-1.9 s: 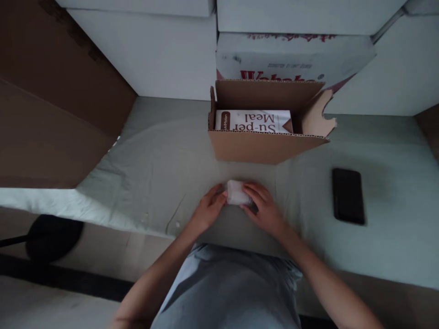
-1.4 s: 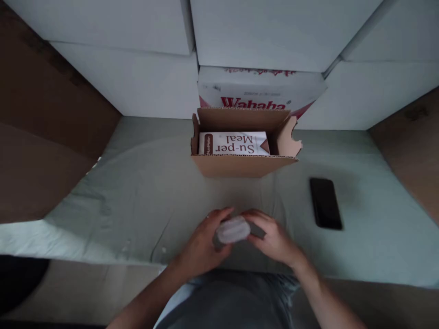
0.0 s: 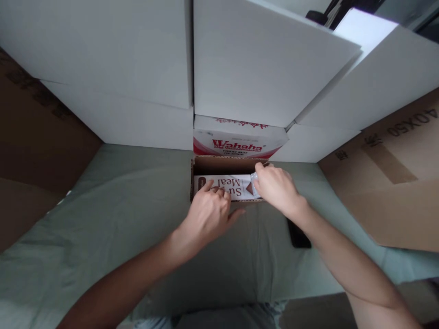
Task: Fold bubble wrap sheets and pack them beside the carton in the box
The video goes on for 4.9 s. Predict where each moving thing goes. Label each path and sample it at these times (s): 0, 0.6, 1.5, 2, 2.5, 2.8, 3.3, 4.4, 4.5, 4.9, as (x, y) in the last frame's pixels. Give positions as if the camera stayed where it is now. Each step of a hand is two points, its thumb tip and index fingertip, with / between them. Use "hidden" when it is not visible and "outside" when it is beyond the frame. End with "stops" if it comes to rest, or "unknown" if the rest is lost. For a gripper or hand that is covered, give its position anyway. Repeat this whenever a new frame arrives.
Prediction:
clear bubble wrap sheet: (257, 183) (252, 183) (260, 219) (260, 219) (260, 219) (260, 219) (246, 181) hidden hidden (229, 226)
open brown cardboard box with Su-per Meal carton: (232, 180) (231, 182) hidden hidden (226, 198) (229, 183) (230, 185) (234, 177) stops
right hand: (262, 177)/(260, 175) (256, 183)/(255, 184) unknown

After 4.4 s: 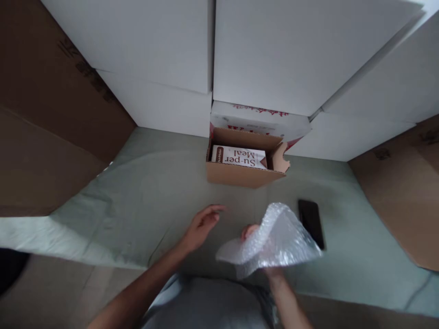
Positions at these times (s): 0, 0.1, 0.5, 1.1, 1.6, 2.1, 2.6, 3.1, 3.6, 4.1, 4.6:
clear bubble wrap sheet: hidden hidden (237, 214) (234, 243) (227, 233) (227, 228) (229, 227) (229, 230) (227, 221) (225, 219) (221, 218)
left hand: (218, 214)/(224, 208) (229, 238)/(234, 217) (235, 240)/(236, 222) (226, 238)/(222, 216) (207, 219)/(201, 203) (225, 228)/(222, 204) (221, 235)/(218, 210) (208, 272)/(216, 244) (208, 253)/(211, 242) (206, 227)/(205, 227) (205, 231)/(210, 227)

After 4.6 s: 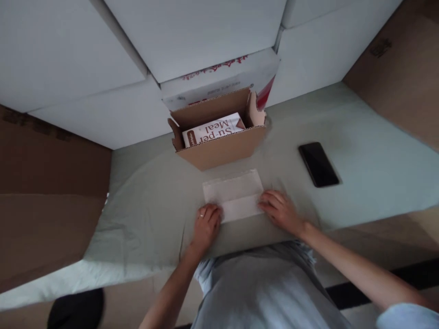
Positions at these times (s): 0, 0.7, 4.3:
clear bubble wrap sheet: (235, 196) (237, 197) (240, 214)
left hand: (217, 216)/(220, 210) (214, 206)/(214, 208) (238, 211)/(240, 199)
right hand: (263, 208)/(256, 206) (265, 192)/(263, 189) (245, 207)/(242, 200)

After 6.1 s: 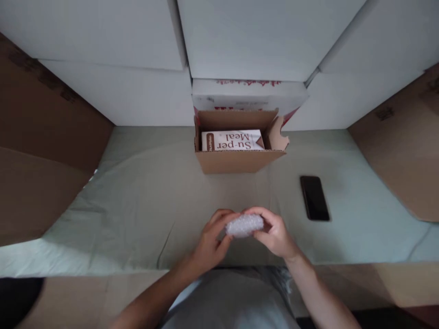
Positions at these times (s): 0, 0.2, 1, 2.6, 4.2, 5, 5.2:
clear bubble wrap sheet: (244, 225) (305, 179) (277, 148) (252, 187) (263, 149) (256, 214) (240, 217)
left hand: (233, 234)/(241, 215) (236, 215)/(246, 182) (262, 171)/(234, 165) unknown
right hand: (250, 231)/(248, 215) (300, 177)/(305, 162) (279, 134)/(279, 127) unknown

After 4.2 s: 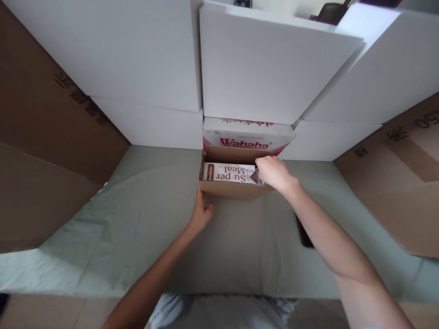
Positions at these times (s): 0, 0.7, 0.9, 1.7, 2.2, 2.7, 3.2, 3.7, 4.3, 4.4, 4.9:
clear bubble wrap sheet: (259, 174) (251, 238) (236, 240) (231, 240) (231, 235) (226, 231) (232, 225) (230, 237) (230, 230) stops
left hand: (214, 203)/(203, 182) (209, 213)/(204, 194) (225, 236)/(228, 224) (239, 248)/(237, 235) (220, 232)/(224, 231) (208, 229)/(211, 224) (225, 241)/(235, 226) (227, 232)/(222, 211) (227, 260)/(227, 234) (223, 265)/(225, 237) (211, 263)/(220, 256)
right hand: (262, 172)/(259, 173) (262, 226)/(253, 224) (245, 233)/(241, 234) (236, 258)/(231, 261) (252, 246)/(258, 228) (254, 239)/(254, 219) (242, 248)/(233, 227) (242, 237)/(250, 219) (233, 248)/(233, 228) (242, 248)/(242, 228) (246, 278)/(243, 246)

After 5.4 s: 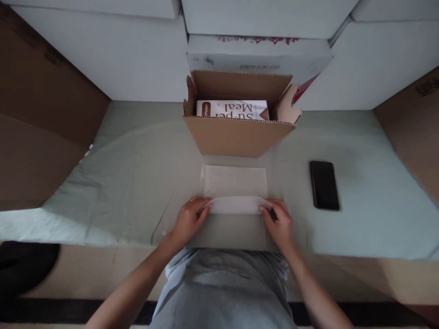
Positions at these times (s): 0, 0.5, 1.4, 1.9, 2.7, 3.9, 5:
clear bubble wrap sheet: (235, 191) (235, 190) (234, 189) (233, 191) (233, 183) (237, 180) (234, 204)
left hand: (209, 206)/(214, 203) (210, 197)/(208, 197) (205, 194)/(205, 186) (215, 219)/(219, 200) (205, 185)/(203, 194) (239, 199)/(236, 176) (233, 186)/(234, 186)
right hand: (264, 209)/(261, 203) (262, 203)/(267, 191) (260, 203)/(257, 198) (254, 215)/(253, 196) (262, 184)/(263, 187) (252, 190)/(254, 169) (242, 189)/(243, 182)

